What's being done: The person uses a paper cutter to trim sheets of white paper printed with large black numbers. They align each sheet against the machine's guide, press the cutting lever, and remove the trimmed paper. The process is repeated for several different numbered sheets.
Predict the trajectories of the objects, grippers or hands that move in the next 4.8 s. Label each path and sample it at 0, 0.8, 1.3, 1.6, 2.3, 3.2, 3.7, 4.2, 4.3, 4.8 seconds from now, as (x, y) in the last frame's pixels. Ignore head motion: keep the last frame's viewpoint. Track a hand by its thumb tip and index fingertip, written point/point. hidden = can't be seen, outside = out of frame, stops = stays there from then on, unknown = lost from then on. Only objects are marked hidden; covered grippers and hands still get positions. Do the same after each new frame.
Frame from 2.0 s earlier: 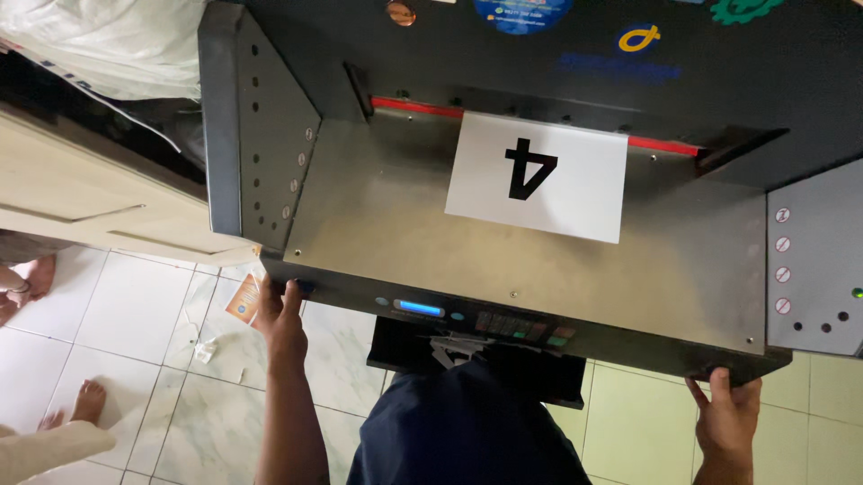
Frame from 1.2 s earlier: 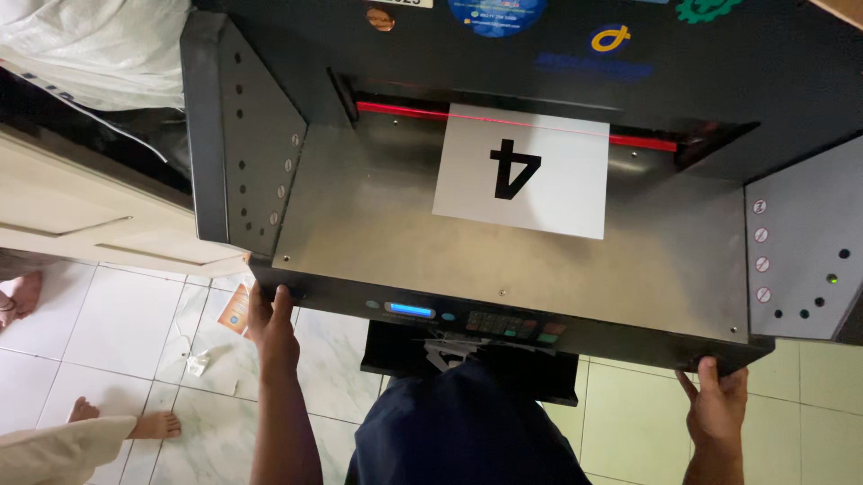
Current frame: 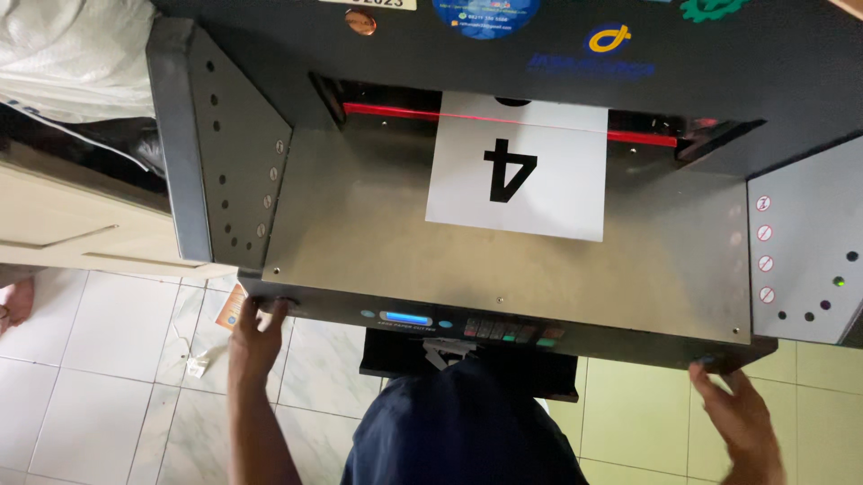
white paper stack printed with 4: (516, 176) (493, 195) (442, 216) (442, 216) (442, 216) (442, 216) (442, 219) (441, 217) (440, 216) (470, 226)
white paper stack printed with 9: (525, 108) (525, 108) (525, 108) (535, 116) (580, 172) (739, 281) (830, 134) outside stops
left hand: (281, 305)/(269, 294) (442, 190)/(402, 166) (465, 151)/(447, 112) (508, 149)/(468, 106) (510, 146)/(481, 124) (608, 244)/(603, 202) (399, 228)/(370, 200) (392, 225)/(345, 198) (389, 218)/(340, 189) (414, 217)/(381, 220)
right hand: (696, 363)/(710, 357) (569, 224)/(590, 214) (606, 124)/(628, 120) (588, 111)/(611, 110) (652, 213)/(660, 195) (832, 344)/(855, 356) unknown

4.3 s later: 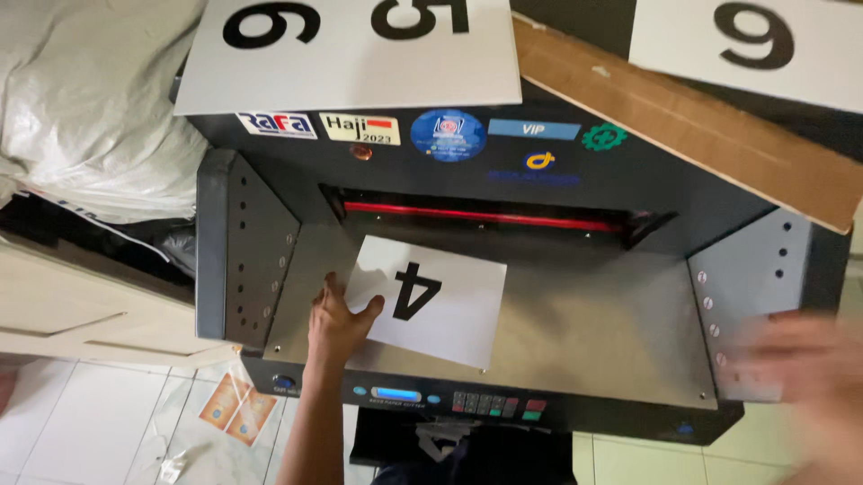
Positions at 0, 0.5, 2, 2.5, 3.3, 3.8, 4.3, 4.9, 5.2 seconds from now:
white paper stack printed with 4: (426, 299) (453, 308) (482, 329) (483, 326) (479, 307) (482, 273) (489, 223) (498, 220) (497, 222)
left hand: (380, 302)/(338, 278) (403, 301)/(374, 305) (412, 328)/(402, 300) (420, 330)/(414, 322) (414, 341)/(414, 317) (420, 319)/(403, 276) (470, 249)/(476, 237) (465, 220)/(457, 218) (478, 219)/(461, 213)
right hand: (688, 363)/(690, 340) (527, 326)/(537, 314) (546, 340)/(565, 309) (542, 343)/(549, 330) (553, 353)/(556, 327) (551, 313)/(547, 293) (538, 230)/(544, 215) (555, 207)/(569, 198) (576, 225)/(572, 229)

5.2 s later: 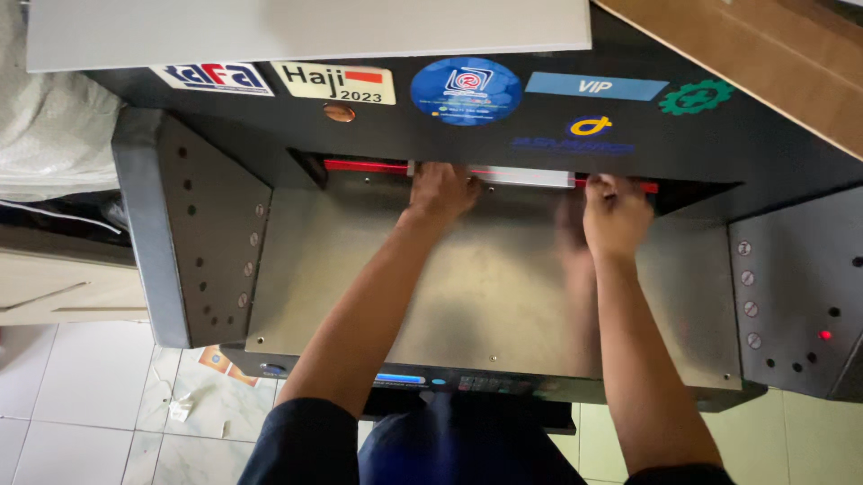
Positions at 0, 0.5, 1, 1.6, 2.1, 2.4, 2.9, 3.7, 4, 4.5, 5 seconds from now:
left hand: (483, 171)/(463, 162) (415, 274)/(402, 256) (271, 369)/(253, 345) (268, 370)/(246, 350) (267, 369)/(242, 352) (267, 370)/(245, 354) (268, 370)/(246, 354) (268, 370)/(245, 352) (268, 371)/(242, 351) (267, 373)/(242, 350) (283, 375)/(244, 351)
right hand: (601, 181)/(596, 186) (685, 380)/(680, 386) (707, 401)/(727, 378) (698, 402)/(713, 380) (698, 403)/(714, 380) (697, 402)/(713, 381) (698, 403)/(715, 379) (697, 403)/(716, 378) (698, 404)/(715, 378) (700, 405)/(717, 376) (690, 407)/(723, 377)

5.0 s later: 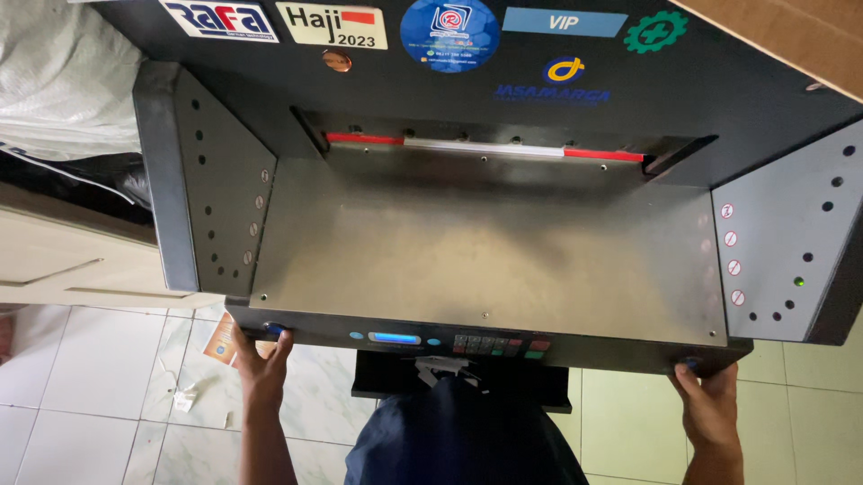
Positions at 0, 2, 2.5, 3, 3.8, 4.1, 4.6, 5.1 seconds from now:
white paper stack printed with 4: (486, 134) (486, 134) (486, 134) (486, 134) (486, 134) (486, 134) (480, 132) (496, 160)
thin white paper offcut strips: (483, 148) (483, 148) (483, 148) (487, 171) (475, 369) (468, 378) (448, 368) (448, 368)
left hand: (285, 333)/(248, 310) (297, 342)/(251, 315) (432, 209)/(411, 165) (458, 200)/(424, 155) (423, 356)/(424, 355) (442, 359)/(430, 314) (456, 149)/(416, 133) (425, 166)/(411, 164)

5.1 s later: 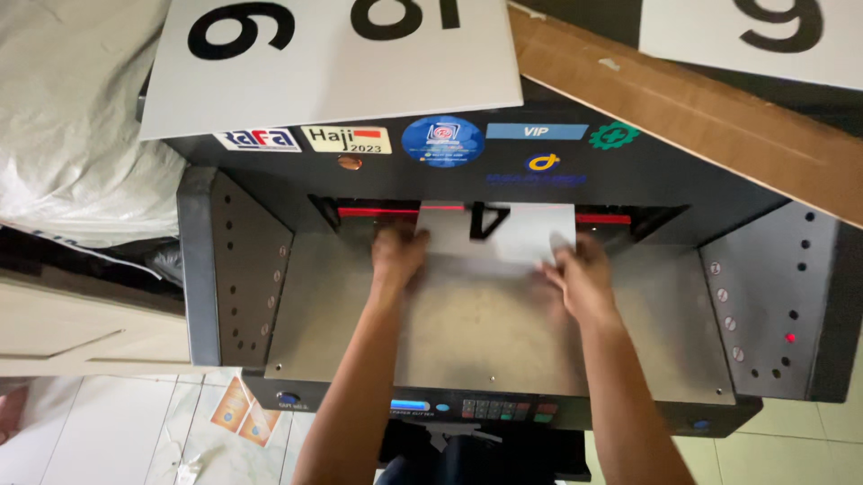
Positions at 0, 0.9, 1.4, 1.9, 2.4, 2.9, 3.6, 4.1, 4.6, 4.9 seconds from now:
white paper stack printed with 4: (495, 232) (487, 360) (476, 343) (483, 337) (420, 301) hidden hidden hidden hidden hidden
white paper stack printed with 9: (782, 27) (775, 13) (781, 176) (788, 366) (520, 317) (494, 332) (519, 330) (584, 342) (690, 339) (685, 334)
left hand: (431, 236)/(417, 233) (421, 362)/(423, 340) (418, 353)/(418, 324) (430, 344)/(421, 317) (414, 322)/(416, 308) (440, 328)/(432, 307) (450, 332)/(446, 322) (500, 318)/(488, 275) (525, 301)/(515, 271) (448, 309)/(444, 289)
right hand: (554, 252)/(566, 239) outside unknown

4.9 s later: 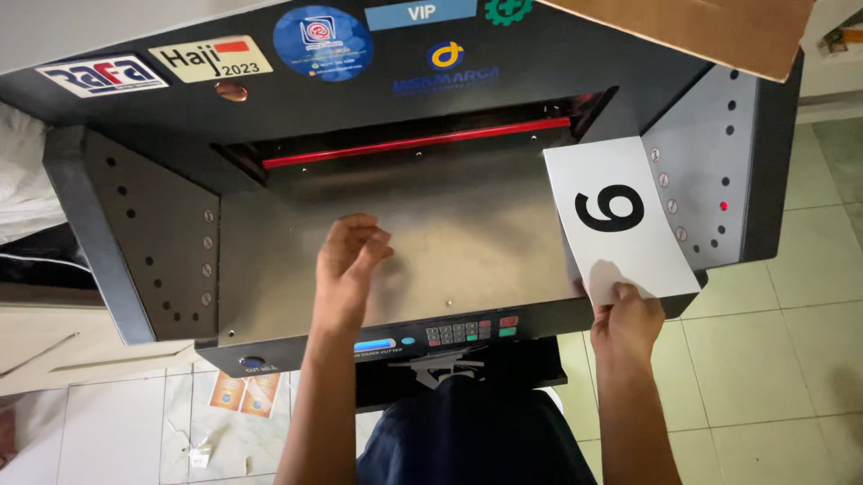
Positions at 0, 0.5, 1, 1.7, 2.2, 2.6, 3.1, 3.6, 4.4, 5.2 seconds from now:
long paper stack printed with 5 and 6: (121, 22) (121, 22) (121, 22) outside (366, 201) (413, 215) (410, 234) (415, 233) (406, 216) (415, 154)
left hand: (381, 239)/(375, 221) (349, 240)/(350, 216) (50, 60)/(97, 71) outside (228, 279)/(214, 245) (298, 241)/(290, 227) (313, 255)/(312, 248) (327, 307)/(330, 298) (417, 296)/(415, 282) (420, 239)/(415, 214)
right hand: (621, 283)/(642, 277) (646, 272)/(647, 281) (654, 306)/(670, 299) (549, 269)/(526, 232) (513, 232)/(531, 170) (539, 242)/(544, 205) (516, 247)/(518, 219) (523, 233)/(522, 210) (478, 283)/(491, 262) (480, 203)/(490, 186)

